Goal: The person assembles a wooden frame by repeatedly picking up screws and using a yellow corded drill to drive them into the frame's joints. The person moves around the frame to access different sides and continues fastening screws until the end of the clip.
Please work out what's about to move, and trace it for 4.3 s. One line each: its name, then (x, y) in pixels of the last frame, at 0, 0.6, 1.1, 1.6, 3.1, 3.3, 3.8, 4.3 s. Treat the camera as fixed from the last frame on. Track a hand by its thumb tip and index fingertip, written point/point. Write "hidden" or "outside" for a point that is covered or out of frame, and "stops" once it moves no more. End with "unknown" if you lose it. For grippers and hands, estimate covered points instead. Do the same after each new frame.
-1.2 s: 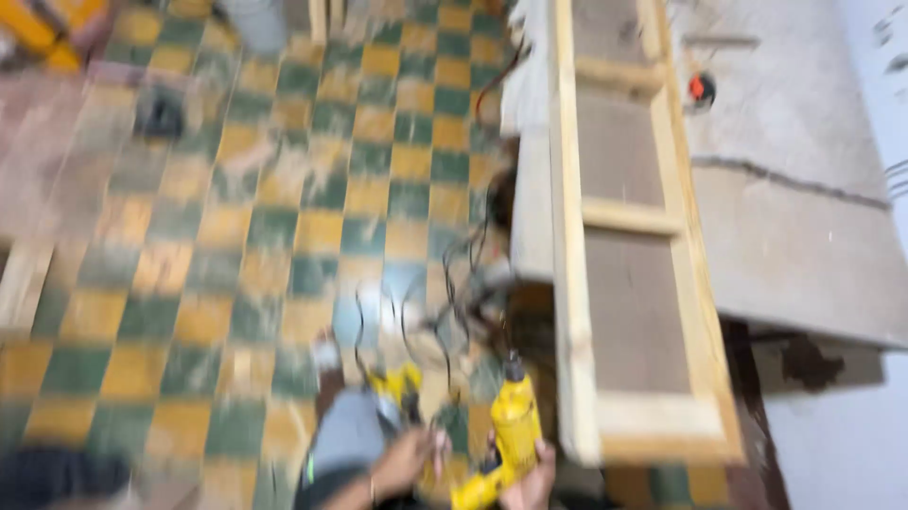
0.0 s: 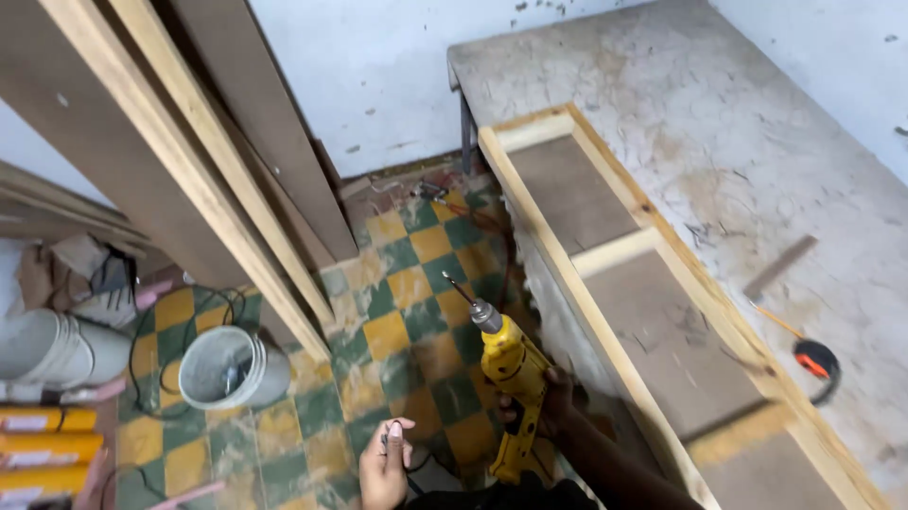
yellow corded drill: (514, 368) (539, 169) (486, 131) (398, 113) (411, 106) (408, 105) stops
handful of dark screws: (386, 442) hidden hidden (410, 167) (453, 134) (446, 140) (440, 155) (445, 153)
left hand: (395, 428)/(412, 427) (432, 157)/(437, 164) (481, 152)/(480, 163) (418, 173)/(411, 167) (456, 135)/(455, 147) (443, 141)/(443, 152) (435, 156)/(432, 161) (439, 151)/(435, 164)
right hand: (552, 374)/(496, 369) (555, 173)/(538, 171) (465, 122)/(494, 137) (376, 90)/(397, 108) (412, 95)/(404, 109) (411, 96)/(399, 106) stops

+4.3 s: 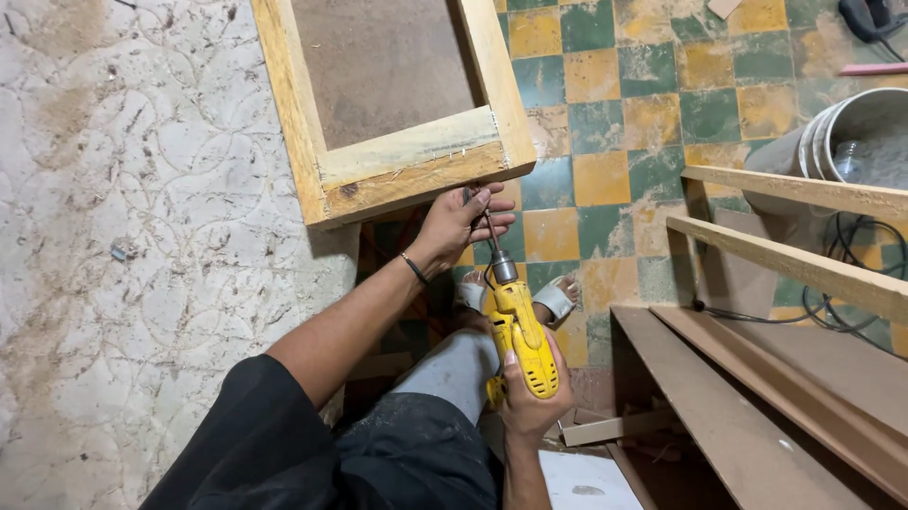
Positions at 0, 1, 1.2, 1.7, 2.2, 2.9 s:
yellow corded drill: (522, 334) (525, 323) (540, 354) (505, 359) (459, 367) (428, 375)
long wooden frame with panel: (390, 85) (390, 85) (378, 79) (390, 109) stops
handful of dark screws: (474, 200) hidden hidden hidden (381, 216) (388, 226)
left hand: (486, 194)/(498, 193) (407, 143)/(415, 121) (314, 219)/(320, 198) (294, 211)/(296, 196) (393, 214)/(414, 211) (395, 222)/(416, 223)
right hand: (512, 358)/(544, 333) (524, 350)/(543, 313) (542, 395)/(535, 343) (498, 400)/(522, 333) (449, 403)/(481, 351) (408, 403)/(447, 364)

